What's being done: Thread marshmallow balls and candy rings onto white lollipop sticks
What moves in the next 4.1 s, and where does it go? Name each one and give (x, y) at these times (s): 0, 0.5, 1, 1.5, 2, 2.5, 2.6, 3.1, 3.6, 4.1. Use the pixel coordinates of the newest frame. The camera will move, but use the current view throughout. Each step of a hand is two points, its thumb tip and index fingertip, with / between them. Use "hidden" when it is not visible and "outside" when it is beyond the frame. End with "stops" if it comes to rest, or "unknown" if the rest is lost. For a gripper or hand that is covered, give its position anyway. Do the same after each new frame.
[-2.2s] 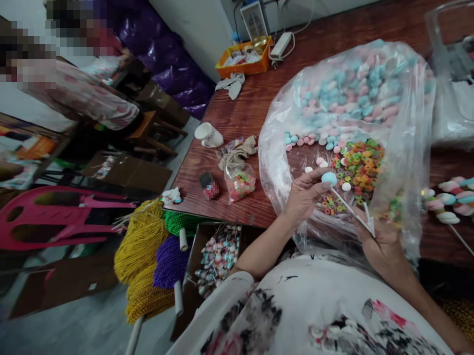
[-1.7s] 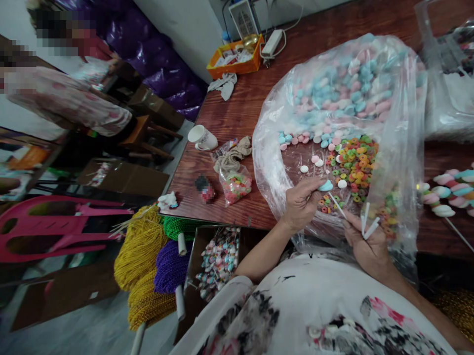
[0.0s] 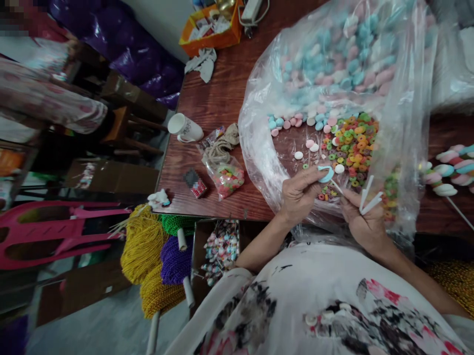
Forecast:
blue marshmallow: (326, 174) (389, 181) (363, 190) (341, 198) (337, 200) stops
white lollipop stick: (337, 187) (389, 175) (363, 187) (340, 197) (338, 200) (340, 203) (340, 203) (337, 201) stops
bunch of white lollipop sticks: (369, 200) (433, 194) (392, 203) (360, 210) (348, 217) (343, 215) (343, 215) (352, 216) (373, 217) (363, 210)
left hand: (328, 187)/(334, 175) (318, 188)/(320, 189) (303, 169)/(306, 170) (314, 175)/(312, 172) (321, 190)/(315, 179) (318, 192)/(321, 187) (320, 193)/(321, 187) (317, 187)/(312, 175) (315, 185)/(315, 171) (314, 182)/(315, 168)
right hand: (341, 202)/(333, 192) (381, 195)/(382, 210) unknown

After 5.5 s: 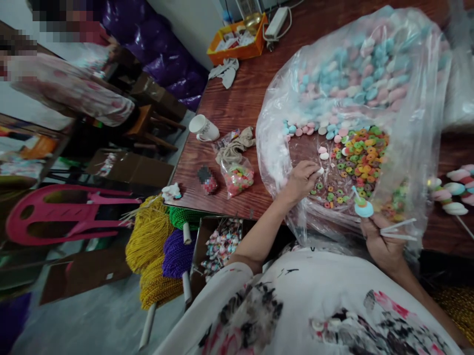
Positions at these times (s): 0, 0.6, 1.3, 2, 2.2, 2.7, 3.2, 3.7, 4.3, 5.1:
blue marshmallow: (364, 209) (360, 210) (350, 210) (348, 211) (343, 210) (348, 206) (355, 200) (382, 203) (363, 210) (354, 213)
white lollipop stick: (362, 205) (357, 205) (349, 209) (348, 211) (345, 212) (350, 208) (357, 203) (382, 204) (361, 209) (353, 211)
bunch of white lollipop sticks: (398, 231) (387, 228) (361, 224) (359, 223) (357, 223) (358, 221) (377, 212) (414, 219) (376, 221) (370, 226)
white marshmallow: (320, 171) (324, 177) (330, 187) (331, 186) (332, 186) (334, 189) (347, 190) (377, 188) (353, 198) (343, 201)
orange candy ring: (361, 203) (357, 205) (345, 205) (340, 205) (338, 205) (343, 200) (350, 196) (379, 197) (359, 205) (350, 208)
green candy ring: hidden hidden hidden hidden hidden hidden hidden hidden (349, 187) (335, 190)
left hand: (320, 174)/(322, 172) (326, 173)/(330, 171) (334, 198)/(331, 185) (330, 196)/(333, 195) (329, 198)/(336, 196) (333, 197)/(342, 182) (341, 199)/(353, 184) (339, 197)/(339, 198) (351, 187)/(347, 181) (335, 195)/(336, 189)
right hand: (361, 221)/(360, 228) (359, 221)/(356, 226) (360, 224)/(348, 222) (356, 224)/(345, 227) (349, 224)/(338, 227) (360, 223)/(342, 214) (359, 211)/(354, 219) (379, 216)/(376, 221) (370, 224)/(369, 233) (364, 227)/(359, 233)

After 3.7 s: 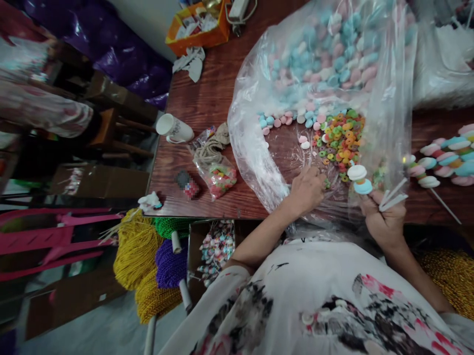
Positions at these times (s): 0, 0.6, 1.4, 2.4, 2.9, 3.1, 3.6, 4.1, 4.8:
blue marshmallow: (363, 186) (346, 196) (338, 199) (339, 200) (332, 202) (334, 203) (352, 189) (344, 187) (336, 190)
white lollipop stick: (363, 187) (345, 195) (336, 198) (336, 198) (330, 199) (330, 200) (349, 184) (342, 183) (333, 188)
bunch of white lollipop sticks: (393, 198) (359, 204) (353, 210) (353, 210) (344, 214) (348, 214) (374, 198) (365, 193) (346, 197)
white marshmallow: (357, 173) (336, 185) (326, 189) (326, 191) (321, 192) (323, 193) (345, 179) (336, 177) (326, 182)
pink marshmallow: (303, 139) (303, 139) (303, 139) (303, 139) (303, 139) (303, 139) (305, 145) (307, 151) (307, 171)
orange candy ring: (360, 180) (342, 191) (333, 195) (333, 196) (328, 197) (330, 198) (349, 185) (341, 183) hidden
green candy ring: hidden (329, 175) (315, 179) (315, 188) (312, 190) (319, 190) (342, 174) (332, 172) hidden
left hand: (324, 186)/(324, 186) (330, 175)/(327, 169) (316, 184)/(316, 179) (313, 190)/(306, 172) (311, 191)/(306, 170) (316, 195)/(309, 166) (309, 149)/(309, 139) (310, 154)/(310, 146) (308, 174)/(314, 170)
right hand: (361, 199)/(359, 204) (354, 208)/(353, 217) (348, 212)/(343, 219) (347, 210)/(345, 219) (342, 215)/(339, 221) (341, 214)/(337, 221) (352, 202)/(350, 207) (346, 198)/(350, 210) (342, 202)/(337, 207)

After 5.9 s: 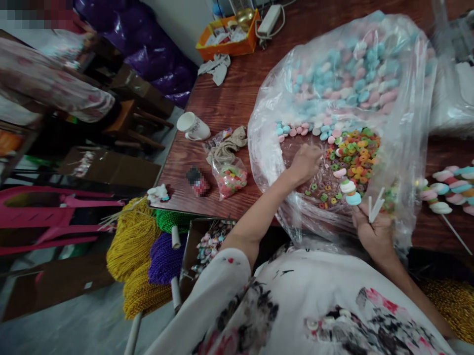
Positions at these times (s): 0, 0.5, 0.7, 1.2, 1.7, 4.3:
blue marshmallow: (353, 198) (348, 201) (347, 204) (343, 206) (340, 199) hidden
white lollipop stick: (352, 194) (345, 198) (345, 200) (341, 203) (339, 197) hidden
bunch of white lollipop sticks: (376, 207) (363, 209) (363, 213) (364, 217) (350, 210) hidden
white marshmallow: (347, 186) (339, 191) (339, 193) (336, 195) (332, 189) hidden
pink marshmallow: (340, 173) (329, 180) (329, 181) (328, 185) (323, 180) hidden
white marshmallow: hidden (333, 175) (327, 174) (329, 181) (320, 177) hidden
orange candy ring: (351, 193) (346, 197) (344, 199) (339, 201) (336, 195) hidden
green candy ring: (344, 180) (334, 186) (335, 188) hidden hidden hidden
clear plastic bag of candy: (341, 126) (341, 126) (341, 126) (341, 126) (341, 126) (344, 142)
left hand: (320, 158)/(326, 156) (330, 176)/(334, 172) (324, 176)/(327, 169) (330, 189)/(333, 178) (319, 175)/(324, 166) (282, 155)/(283, 141)
right hand: (355, 210)/(353, 219) (353, 213)/(351, 222) (352, 216)/(353, 227) (346, 218)/(346, 229) (347, 216)/(333, 213) (414, 210)/(421, 195)

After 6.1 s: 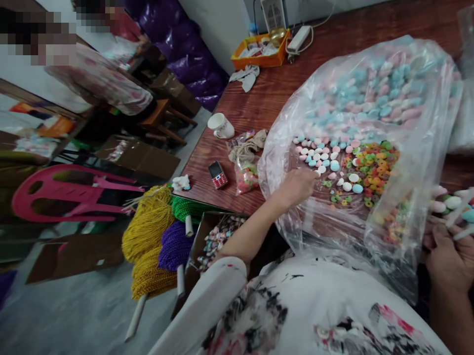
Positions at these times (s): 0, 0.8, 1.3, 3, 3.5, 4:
bunch of white lollipop sticks: (461, 217) outside (388, 212) (383, 209) (385, 214) (386, 219)
white marshmallow: hidden hidden (324, 167) (366, 205) (368, 209) (370, 213)
left hand: (309, 182)/(312, 182) (316, 172)/(319, 170) (327, 171)/(330, 165) (366, 209)/(371, 202) (329, 221)/(333, 220) (335, 201)/(336, 192)
right hand: (428, 226)/(428, 219) (436, 229)/(451, 232) (374, 223)/(369, 223) (362, 220)/(356, 211) unknown

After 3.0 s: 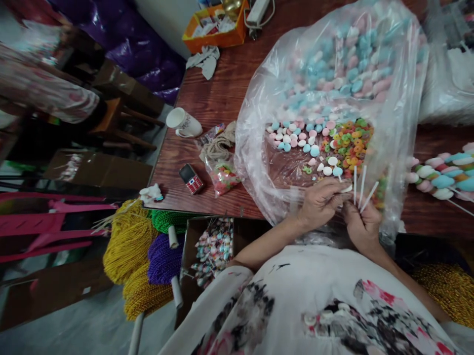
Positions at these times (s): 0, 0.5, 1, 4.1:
left hand: (345, 193)/(350, 185) (314, 209)/(318, 207) (314, 190)/(316, 179) (324, 191)/(321, 190)

